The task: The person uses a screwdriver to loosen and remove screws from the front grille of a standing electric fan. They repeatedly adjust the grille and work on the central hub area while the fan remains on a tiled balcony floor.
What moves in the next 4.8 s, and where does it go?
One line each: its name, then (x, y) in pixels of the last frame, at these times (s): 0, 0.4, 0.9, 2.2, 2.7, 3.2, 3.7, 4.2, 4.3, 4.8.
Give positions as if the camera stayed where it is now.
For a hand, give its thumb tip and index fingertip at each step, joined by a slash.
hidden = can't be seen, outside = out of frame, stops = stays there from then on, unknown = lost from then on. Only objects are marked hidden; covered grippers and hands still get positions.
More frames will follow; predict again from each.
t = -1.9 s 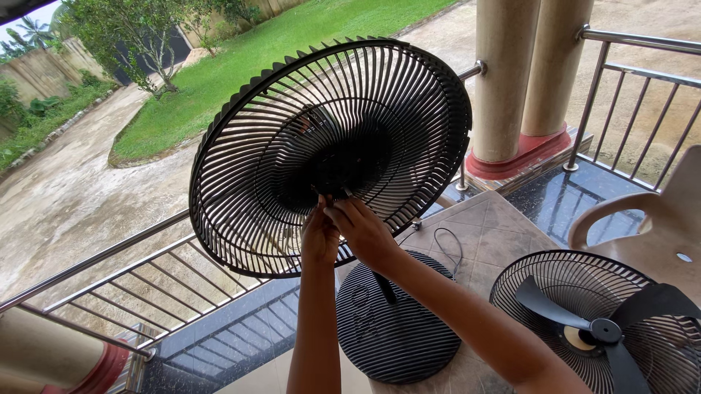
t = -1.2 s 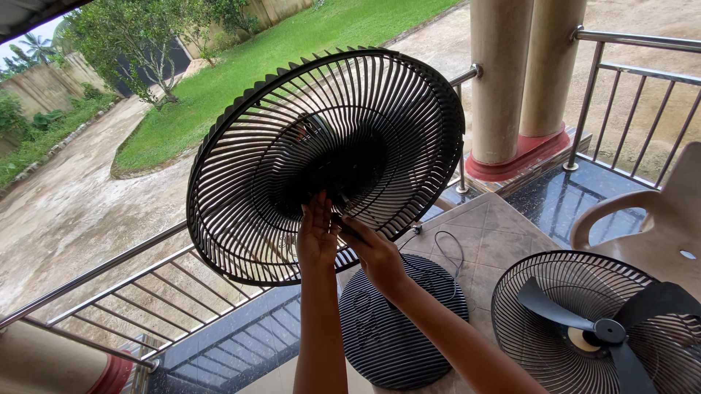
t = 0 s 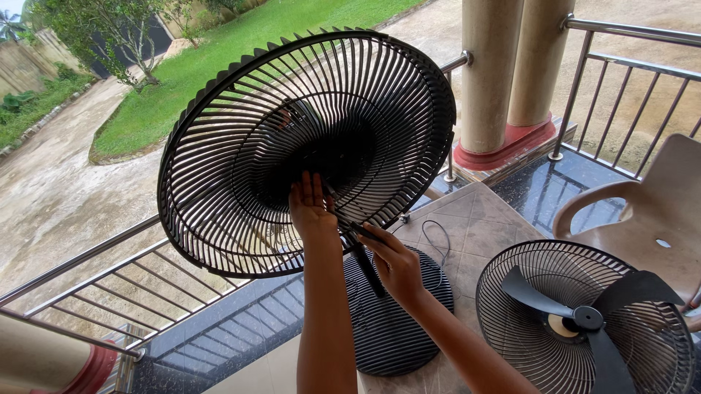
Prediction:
black rear fan grille: (308, 155) (308, 155) (308, 155) (304, 158) (300, 161) (304, 152) (304, 152) (299, 156) (302, 157) (293, 168)
black-handled screwdriver: (353, 227) (360, 228) (384, 229) (432, 206) (430, 188) (342, 211) (336, 211) (329, 211) (331, 211) (325, 220)
left hand: (291, 194)/(295, 180) (293, 185)/(303, 174) (300, 220)/(307, 231) (299, 231)/(265, 221) (211, 264)/(207, 247) (206, 257)/(204, 239) (201, 249)/(204, 237) (197, 253)/(200, 240) (204, 257)/(202, 246) (264, 261)/(269, 251)
right hand: (371, 246)/(361, 236) (375, 247)/(364, 236) (391, 238)/(396, 228) (420, 199)/(420, 195) (417, 179)/(421, 176) (331, 200)/(331, 196) (320, 204)/(321, 198) (315, 204)/(315, 199) (316, 205)/(315, 200) (309, 219)/(308, 212)

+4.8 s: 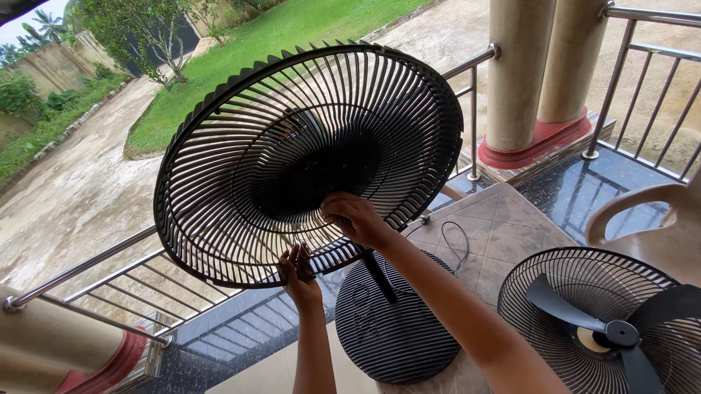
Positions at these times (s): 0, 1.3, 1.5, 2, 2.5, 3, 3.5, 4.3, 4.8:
black-handled screwdriver: (342, 220) (362, 256) (360, 270) (362, 292) (383, 280) (382, 294) (376, 297) (336, 220) (336, 216)
small metal screw: hidden hidden hidden (333, 281) (329, 278) (331, 282) (332, 285) (308, 196) (307, 192)
left hand: (280, 259)/(286, 248) (269, 265)/(256, 264) (274, 282)/(262, 281) (332, 286)/(340, 284) (325, 286)/(332, 280) (324, 287)/(331, 281) (325, 288)/(333, 280) (305, 200)/(313, 192) (303, 197)/(310, 188)
right hand: (325, 219)/(325, 212) (341, 251)/(339, 245) (337, 267)/(332, 259) (343, 292)/(335, 278) (385, 285)/(388, 280) (381, 304)/(384, 296) (380, 307)/(378, 289) (337, 232)/(340, 218) (335, 225)/(339, 212)

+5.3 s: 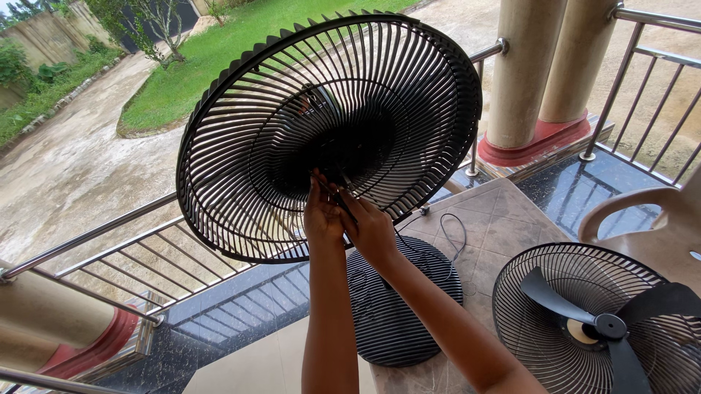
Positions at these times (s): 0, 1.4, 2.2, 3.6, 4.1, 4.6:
left hand: (311, 181)/(318, 172) (309, 175)/(316, 167) (315, 176)/(321, 167) (318, 184)/(324, 171) (283, 205)/(272, 198) (200, 210)/(201, 200)
right hand: (340, 210)/(345, 190) (356, 212)/(356, 196) (341, 209)/(349, 184) (355, 214)/(359, 226) (350, 222)/(349, 195) (342, 224)/(348, 201)

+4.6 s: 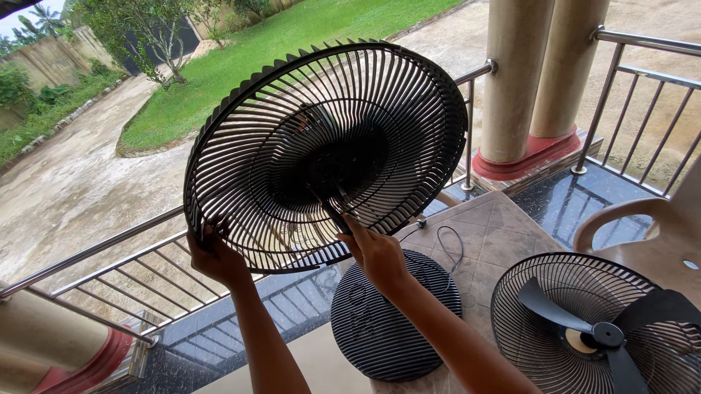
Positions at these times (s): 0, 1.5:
left hand: (204, 225)/(205, 216) (222, 242)/(211, 229)
right hand: (342, 237)/(347, 214) (342, 211)/(342, 224)

